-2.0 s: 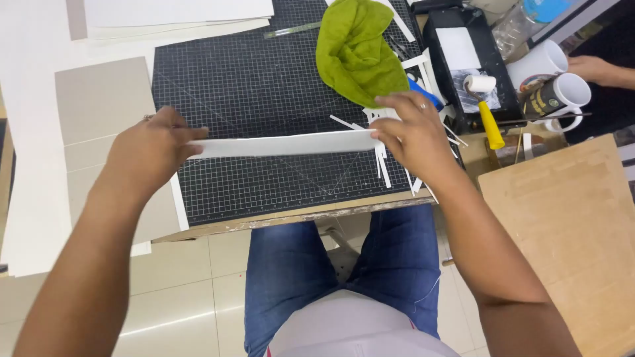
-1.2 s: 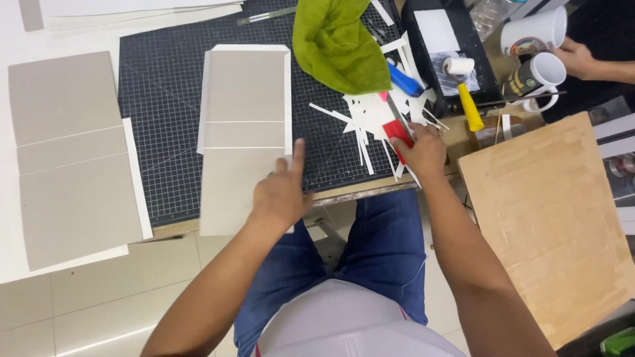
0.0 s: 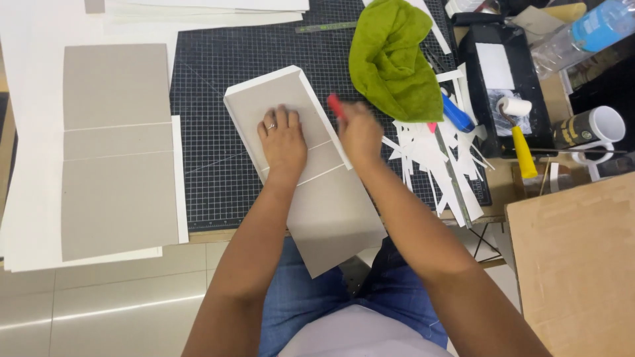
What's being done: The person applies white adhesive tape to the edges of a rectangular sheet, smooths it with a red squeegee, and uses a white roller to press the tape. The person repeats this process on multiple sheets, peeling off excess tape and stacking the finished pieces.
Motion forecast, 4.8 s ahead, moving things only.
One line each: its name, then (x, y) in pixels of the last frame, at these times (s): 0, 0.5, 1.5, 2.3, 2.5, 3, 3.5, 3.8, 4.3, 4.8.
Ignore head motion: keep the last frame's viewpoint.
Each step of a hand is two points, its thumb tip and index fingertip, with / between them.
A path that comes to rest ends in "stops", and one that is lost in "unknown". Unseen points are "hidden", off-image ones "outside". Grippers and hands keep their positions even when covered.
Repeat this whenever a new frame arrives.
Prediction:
red squeegee: (336, 107) (316, 103) (291, 73) (326, 112) (326, 131) (325, 132) (335, 149) (334, 162) (337, 151) (344, 164)
right hand: (340, 121)/(341, 110) (323, 118)/(325, 114) (299, 81)/(295, 77) (339, 113)/(335, 109) (338, 130)/(333, 127) (335, 130)/(330, 128) (348, 151)/(341, 148) (348, 157)/(340, 155) (350, 150)/(344, 148) (354, 163)/(347, 162)

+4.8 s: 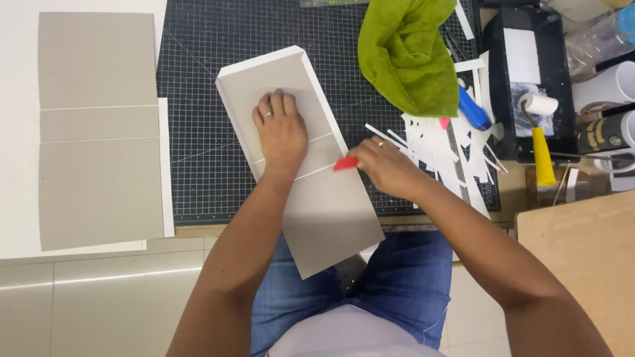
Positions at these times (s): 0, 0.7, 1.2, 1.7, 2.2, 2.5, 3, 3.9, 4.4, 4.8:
grey cardboard sheet with white edges: (300, 161) (299, 162) (298, 163) (300, 164) (292, 182) stops
red squeegee: (346, 164) (298, 57) (325, 118) (313, 17) (364, 54) (293, 46) (293, 32) (416, 67) (436, 115) (361, 167)
green cloth: (407, 55) (407, 55) (407, 55) (407, 55) (398, 36) (354, 44) (353, 35) (381, 48) (425, 35) (424, 40)
left hand: (293, 114)/(291, 104) (291, 114)/(287, 100) (293, 113)/(289, 102) (293, 114)/(288, 102) (285, 129)/(274, 110) (282, 126)/(273, 105) (284, 132)/(277, 110) (368, 62)/(361, 56) (449, 48)/(435, 42) (314, 72)/(312, 48)
right hand: (357, 164)/(350, 162) (322, 55)/(305, 49) (339, 114)/(330, 112) (317, 21)/(319, 3) (371, 40)/(374, 51) (288, 24)/(300, 25) (303, 39)/(299, 25) (414, 67)/(419, 55) (427, 108)/(433, 96) (375, 166)/(365, 160)

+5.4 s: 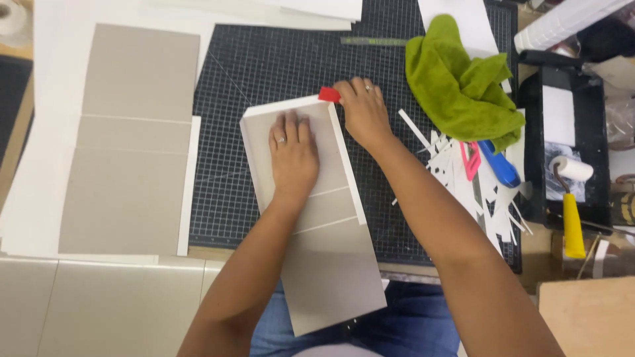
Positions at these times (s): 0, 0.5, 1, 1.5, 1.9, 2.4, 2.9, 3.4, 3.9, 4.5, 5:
grey cardboard sheet with white edges: (314, 211) (313, 207) (314, 208) (313, 207) (312, 207) (312, 206) (314, 208) (315, 211) (314, 213) (315, 206) (386, 205)
red squeegee: (329, 94) (345, 168) (349, 175) (350, 179) (352, 182) (357, 217) (352, 191) (354, 76) (470, 186) stops
left hand: (312, 136)/(304, 119) (309, 134)/(305, 124) (310, 137)/(307, 125) (310, 137)/(307, 125) (310, 137)/(306, 125) (311, 136)/(306, 125) (310, 134)/(306, 123) (309, 138)/(306, 125) (298, 172)/(276, 146) (297, 166)/(285, 150) (422, 215)/(434, 225)
right hand: (342, 98)/(338, 91) (358, 171)/(351, 166) (361, 178)/(354, 171) (364, 181)/(355, 175) (363, 187)/(357, 182) (372, 222)/(364, 214) (362, 197)/(355, 190) (359, 87)/(361, 64) (418, 199)/(425, 182) (354, 224)/(374, 193) (473, 275)/(483, 252)

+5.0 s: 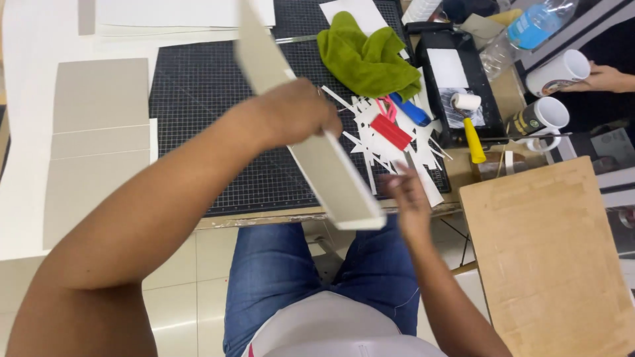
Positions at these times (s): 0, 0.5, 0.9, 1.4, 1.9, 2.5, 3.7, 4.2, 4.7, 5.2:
grey cardboard sheet with white edges: (303, 134) (306, 144) (300, 139) (309, 138) (309, 127) (305, 124) (344, 134) (328, 118) (330, 119) (333, 117)
red squeegee: (391, 132) (388, 126) (391, 125) (317, 112) (321, 150) (321, 247) (399, 149) (404, 150) (410, 150) (416, 151)
left hand: (323, 126)/(337, 135) (300, 136)/(317, 119) (314, 135)/(276, 98) (326, 130)/(314, 117) (330, 116)/(318, 105) (315, 113)/(304, 101) (354, 109)/(350, 97) (338, 107)/(332, 101) (340, 91)/(340, 93) (335, 83)/(343, 83)
right hand: (391, 181)/(395, 163) (371, 139)/(378, 125) (387, 138)/(397, 118) (329, 118)/(319, 95) (334, 152)/(326, 132) (337, 236)/(316, 228) (398, 163)/(402, 150) (375, 139)/(376, 139) (394, 144)/(393, 147) (522, 143)/(525, 137)

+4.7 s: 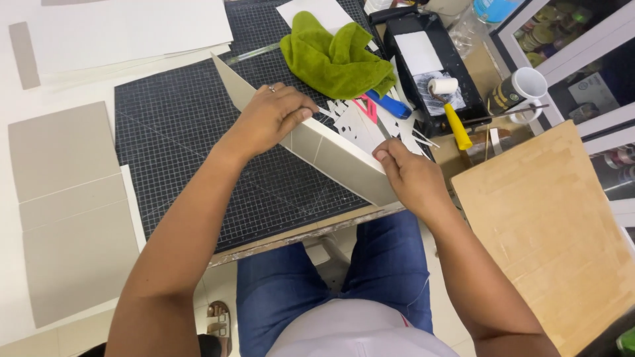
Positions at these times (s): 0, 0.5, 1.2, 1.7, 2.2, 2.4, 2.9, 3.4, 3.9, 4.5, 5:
grey cardboard sheet with white edges: (310, 141) (311, 139) (319, 132) (319, 131) (318, 133) (316, 136) stops
white roller with yellow handle: (450, 113) (450, 113) (468, 93) (455, 99) (464, 103) (418, 165) (401, 161) (441, 164) (455, 166) (471, 179) (392, 157)
left hand: (314, 111)/(315, 112) (307, 104)/(315, 101) (327, 116)/(328, 106) (330, 112)/(326, 112) (329, 110)/(325, 112) (329, 110)/(324, 114) (326, 112)/(321, 116) (324, 114)/(318, 118) (323, 113)/(318, 117) (321, 114)/(318, 116) (318, 105)/(326, 101)
right hand: (380, 156)/(378, 157) (506, 122)/(508, 116) (471, 104)/(473, 97) (459, 107)/(459, 102) (480, 133)/(485, 103) (446, 186)/(438, 166) (430, 181)/(416, 156) (468, 190)/(459, 163) (482, 194)/(473, 165) (501, 204)/(487, 176) (425, 172)/(407, 152)

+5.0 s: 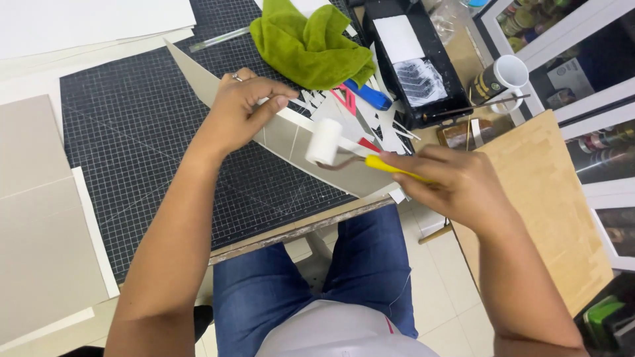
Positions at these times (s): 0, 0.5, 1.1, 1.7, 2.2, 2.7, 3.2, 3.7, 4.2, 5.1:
grey cardboard sheet with white edges: (283, 135) (277, 136) (271, 135) (270, 139) (268, 141) (268, 142) (266, 143) (262, 140) (271, 138) (282, 135)
white roller with yellow handle: (367, 161) (334, 148) (332, 138) (296, 126) (317, 132) (313, 131) (294, 131) (359, 160) (445, 190) (439, 186)
left hand: (286, 102)/(296, 97) (277, 88)/(289, 78) (247, 59)/(251, 47) (242, 58)/(248, 48) (231, 53)/(249, 35) (225, 45)/(247, 29) (220, 45)/(247, 32) (228, 56)/(255, 38) (229, 57)/(254, 34) (226, 64)/(252, 34)
right hand: (402, 175)/(383, 155) (369, 161)/(351, 140) (369, 153)/(350, 127) (331, 141)/(312, 118) (351, 148)/(333, 122) (346, 145)/(328, 122) (327, 147)/(306, 124) (390, 181)/(373, 154) (479, 222)/(466, 184) (472, 209)/(456, 180)

